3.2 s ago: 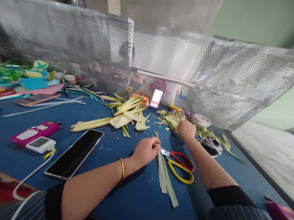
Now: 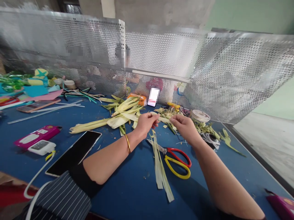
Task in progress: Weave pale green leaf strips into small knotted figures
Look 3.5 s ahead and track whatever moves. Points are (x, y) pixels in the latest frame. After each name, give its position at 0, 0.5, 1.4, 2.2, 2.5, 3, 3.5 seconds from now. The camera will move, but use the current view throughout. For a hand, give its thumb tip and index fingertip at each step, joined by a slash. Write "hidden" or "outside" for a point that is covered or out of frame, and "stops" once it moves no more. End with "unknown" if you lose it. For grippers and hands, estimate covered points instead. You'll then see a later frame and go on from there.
pale green husk strip bunch: (164, 120) (165, 115) hidden (164, 151) (170, 143) (152, 142) (157, 158)
left hand: (160, 115)/(158, 120) (157, 110)/(155, 112) (161, 136)/(160, 143) (167, 138)/(169, 152) (169, 147)/(166, 156) (155, 138)/(156, 142) (161, 145)/(165, 149)
right hand: (169, 119)/(171, 124) (180, 121)/(182, 126) (192, 129)/(191, 133) (179, 134)/(178, 139) (182, 133)/(182, 136) (164, 157)/(164, 160) (163, 143)/(168, 149)

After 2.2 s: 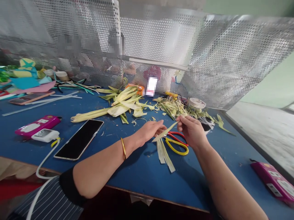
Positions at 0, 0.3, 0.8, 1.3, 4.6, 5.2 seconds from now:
pale green husk strip bunch: (164, 132) (170, 124) (152, 126) (158, 139) hidden (166, 134)
left hand: (167, 120)/(169, 133) (169, 128)/(166, 136) (155, 123)/(157, 125) (161, 129)/(165, 131) unknown
right hand: (178, 115)/(177, 121) (181, 115)/(180, 118) (164, 140)/(164, 142) (164, 125)/(168, 131) unknown

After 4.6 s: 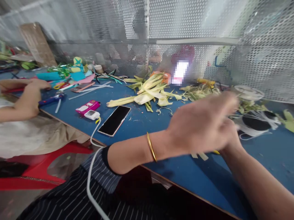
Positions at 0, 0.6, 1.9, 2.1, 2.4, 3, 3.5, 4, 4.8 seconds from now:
pale green leaf strip: (193, 142) (193, 142) (193, 142) (194, 144) (193, 143) (197, 125) (195, 120) (181, 113) hidden
pale green leaf strip: (201, 145) (201, 145) (201, 145) (201, 145) (201, 145) (201, 145) (201, 145) (188, 129) (200, 116)
pale green husk strip bunch: hidden (198, 125) (186, 113) (174, 110) (177, 106) (185, 124) (188, 122) (178, 113) (191, 123)

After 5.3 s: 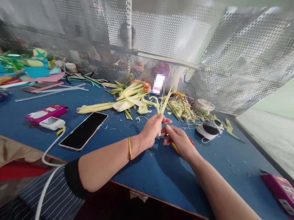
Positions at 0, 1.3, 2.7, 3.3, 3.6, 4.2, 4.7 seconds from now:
pale green husk strip bunch: (161, 117) (177, 122) (152, 134) (149, 135) (149, 136) (149, 142) (147, 143)
thin white thread: hidden hidden hidden (190, 124) (192, 123) (187, 131) (180, 127)
left hand: (164, 116)/(166, 121) (176, 124)/(169, 132) (166, 114)/(167, 118) (161, 117)/(162, 119) (161, 118)/(162, 120) (168, 128)/(168, 132) (166, 129)/(166, 132)
right hand: (165, 125)/(164, 132) (194, 113)/(192, 116) (198, 112)/(192, 114) (193, 124)/(191, 129) (195, 123)/(193, 125) (168, 142)/(167, 146) (162, 151)/(159, 150)

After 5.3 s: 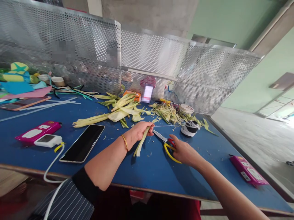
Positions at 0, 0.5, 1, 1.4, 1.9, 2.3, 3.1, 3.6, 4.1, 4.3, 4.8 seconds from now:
red and yellow handled scissors: (170, 147) (197, 157) (187, 150) (180, 143) (181, 148) stops
pale green husk strip bunch: (142, 139) (142, 139) (143, 139) (142, 138) (144, 141) (146, 142) (146, 140) (145, 137) (143, 131) (147, 136) (157, 126)
thin white thread: (165, 125) (166, 125) (164, 126) (156, 129) (159, 124) (159, 130) (164, 125) (165, 124) (160, 129) (162, 133) (162, 128)
left hand: (153, 124)/(154, 126) (153, 123)/(154, 125) (153, 123)/(154, 125) (153, 122)/(154, 124) (157, 123)/(157, 126) (158, 126)/(160, 128) (160, 125)/(161, 128) (157, 126)/(159, 130) (153, 128)/(155, 133) (158, 136)/(160, 141) (160, 125)/(162, 129)
right hand: (177, 151)/(170, 137) (193, 153)/(192, 159) (184, 142)/(181, 150) (172, 140)/(173, 141) (162, 127)/(160, 127) (159, 130)/(159, 132) (167, 123)/(168, 126) (171, 124)/(170, 126) (166, 129)/(163, 131) (166, 129)/(163, 131) (163, 129)/(164, 132)

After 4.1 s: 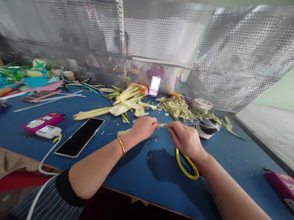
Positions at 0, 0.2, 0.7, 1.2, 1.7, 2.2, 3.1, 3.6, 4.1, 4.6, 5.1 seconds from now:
pale green husk strip bunch: (143, 128) (148, 134) (160, 124) (155, 124) (148, 129) (156, 130) (148, 125) (152, 118) (155, 118) (151, 125) (161, 125)
thin white thread: (164, 127) (166, 132) (166, 127) (160, 128) (158, 134) (171, 128) (163, 128) (165, 126) (160, 124) (163, 124) (167, 126)
left hand: (156, 125)/(157, 132) (161, 135)/(162, 142) (163, 122)/(165, 128) (159, 122)/(160, 125) (159, 125)/(160, 128) (168, 132)/(169, 136) (160, 128)/(160, 131) (162, 119)/(163, 123) (161, 117)/(161, 121) (161, 124)/(162, 127) (165, 124)/(165, 128)
right hand: (170, 128)/(167, 130) (170, 128)/(167, 130) (167, 128)/(169, 132) (165, 130)/(163, 133) (164, 133)/(162, 137) (173, 123)/(173, 126) (169, 128)/(168, 134) (168, 126)/(168, 131) (167, 129)/(166, 133) (169, 127)/(168, 133) (170, 126)/(171, 131)

